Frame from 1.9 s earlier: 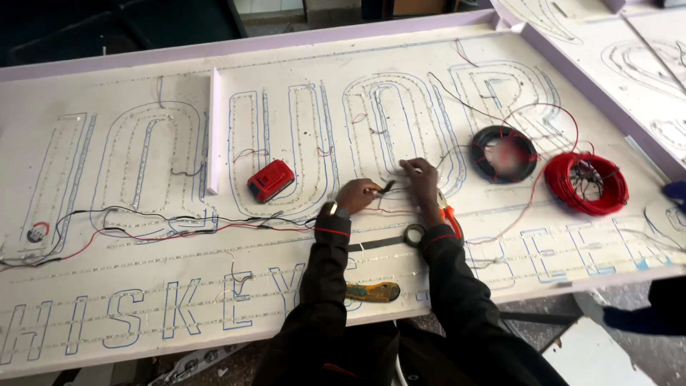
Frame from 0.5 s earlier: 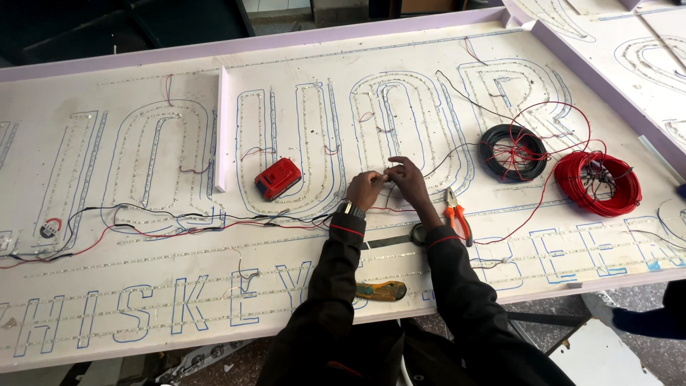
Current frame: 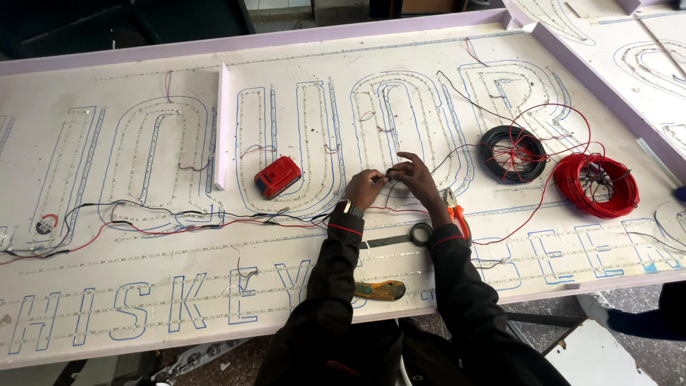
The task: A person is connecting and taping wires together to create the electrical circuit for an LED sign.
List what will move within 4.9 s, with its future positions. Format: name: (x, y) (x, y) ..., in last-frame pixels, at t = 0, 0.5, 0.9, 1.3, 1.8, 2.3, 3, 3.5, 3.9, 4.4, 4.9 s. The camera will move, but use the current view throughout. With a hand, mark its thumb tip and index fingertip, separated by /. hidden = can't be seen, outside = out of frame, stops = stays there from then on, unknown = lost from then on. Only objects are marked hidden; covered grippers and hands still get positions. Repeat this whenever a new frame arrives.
right hand: (388, 175)/(397, 153) (388, 177)/(398, 151) (387, 172)/(394, 161) (387, 172)/(399, 151) (388, 174)/(390, 158) (386, 182)/(384, 175) (386, 170)/(388, 171) (386, 171)/(389, 171) (385, 172)/(398, 155) (382, 174)/(383, 175) (392, 183)/(387, 169)

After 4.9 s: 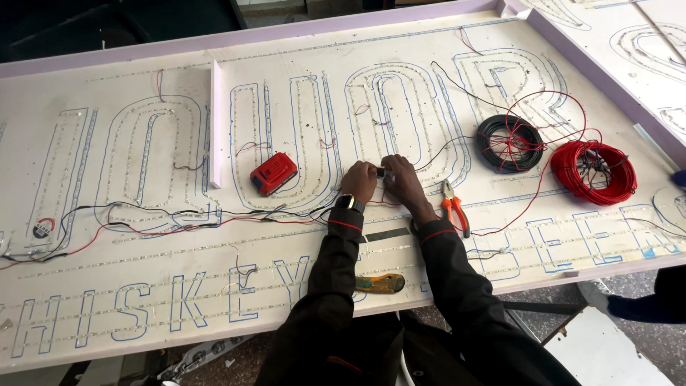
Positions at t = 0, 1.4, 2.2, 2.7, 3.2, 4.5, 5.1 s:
left hand: (374, 168)/(374, 171) (373, 168)/(375, 168) (377, 170)/(377, 170) (368, 178)/(366, 162) (311, 241)/(313, 235) (322, 247)/(323, 247) (359, 221)/(352, 223)
right hand: (387, 177)/(382, 164) (382, 177)/(379, 169) (382, 171)/(381, 171) (397, 166)/(397, 165) (411, 257)/(411, 253) (405, 257)/(406, 256) (352, 238)/(361, 223)

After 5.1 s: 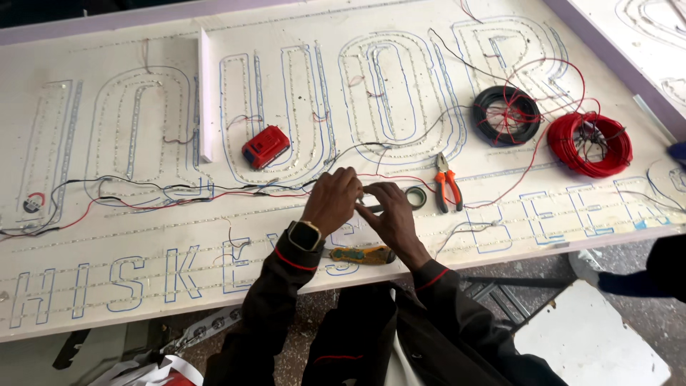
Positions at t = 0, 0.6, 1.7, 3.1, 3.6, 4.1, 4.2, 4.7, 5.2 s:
orange-handled pliers: (446, 181) (446, 181) (446, 181) (459, 220) (469, 216) stops
piece of black tape: (359, 208) (389, 162) (396, 177) (476, 198) (433, 168) (395, 141) (394, 141) (400, 153) (389, 160)
red wire: (384, 177) (381, 174) (388, 173) (389, 167) (388, 164) (388, 161) (388, 162) (386, 159) (380, 169)
left hand: (360, 190)/(353, 192) (373, 178)/(374, 170) (384, 168)/(375, 171) (386, 164)/(386, 174) (383, 162)/(384, 171) (386, 162)/(386, 171) (385, 162)/(386, 174) (384, 162)/(380, 167) (376, 159)/(376, 170)
right hand: (353, 207)/(362, 192) (388, 160)/(387, 160) (398, 164)/(393, 167) (476, 194)/(471, 189) (457, 160)/(430, 149) (411, 127)/(388, 143) (413, 125)/(389, 142) (410, 137)/(408, 139) (390, 146)/(383, 156)

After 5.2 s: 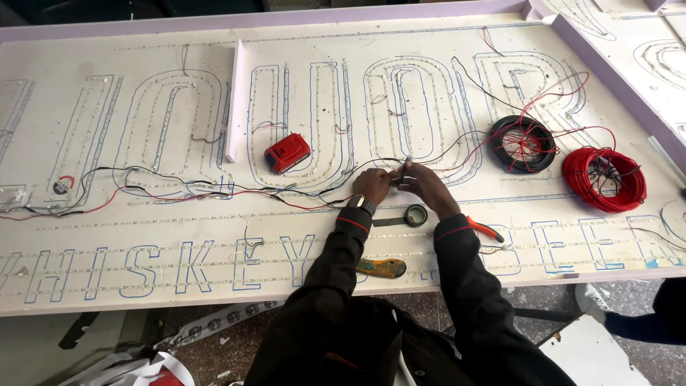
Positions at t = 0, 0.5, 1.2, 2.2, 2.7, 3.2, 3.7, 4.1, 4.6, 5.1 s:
piece of black tape: (406, 167) (408, 152) (393, 200) (399, 193) (399, 195) (401, 199) (392, 192) (392, 183) stops
left hand: (390, 171)/(389, 182) (391, 185)/(398, 188) (375, 174)/(386, 171) (389, 180)/(387, 182) (389, 185)/(388, 182) (388, 183)/(390, 180) (382, 180)/(387, 175) (384, 181)/(391, 174) (388, 187)/(390, 180) (390, 193)/(389, 190)
right hand: (406, 158)/(397, 168) (420, 146)/(397, 165) (387, 195)/(387, 196) (389, 187)/(394, 187) (389, 189)/(392, 190) (391, 187)/(392, 195) (392, 187)/(384, 175) (392, 179)/(389, 177) (395, 172)/(393, 172) (393, 167)/(392, 163)

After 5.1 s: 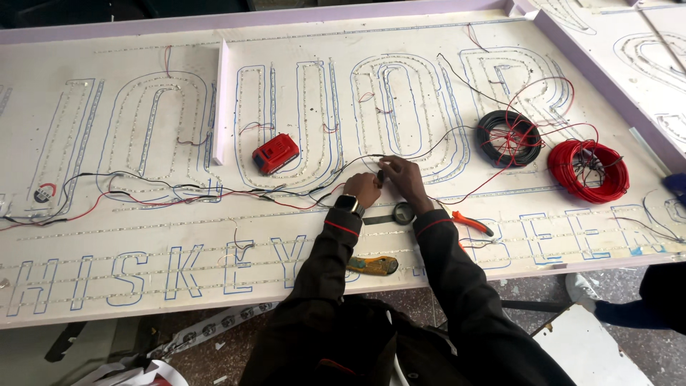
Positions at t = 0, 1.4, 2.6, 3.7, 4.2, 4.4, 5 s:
right hand: (380, 162)/(380, 158) (379, 173)/(379, 173) (381, 184)/(379, 174) (377, 171)/(380, 171) (378, 171)/(379, 166) (390, 185)/(381, 176) (378, 170)/(382, 171)

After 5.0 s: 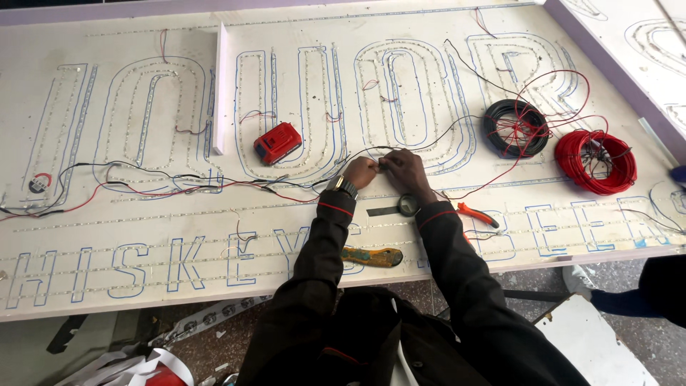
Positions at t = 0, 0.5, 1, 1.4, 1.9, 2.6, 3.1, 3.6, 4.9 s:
left hand: (377, 168)/(380, 165) (381, 167)/(377, 163) (381, 169)/(381, 169) (377, 169)/(375, 172) (376, 167)/(378, 170) (376, 174)/(375, 169) (373, 169)/(374, 157) (365, 176)/(375, 157) (371, 170)/(376, 172)
right hand: (378, 158)/(382, 159) (375, 158)/(380, 159) (379, 156)/(379, 153) (389, 174)/(373, 159) (381, 170)/(380, 166) (373, 164)/(381, 150) (376, 164)/(379, 169) (383, 161)/(380, 167) (382, 174)/(381, 168)

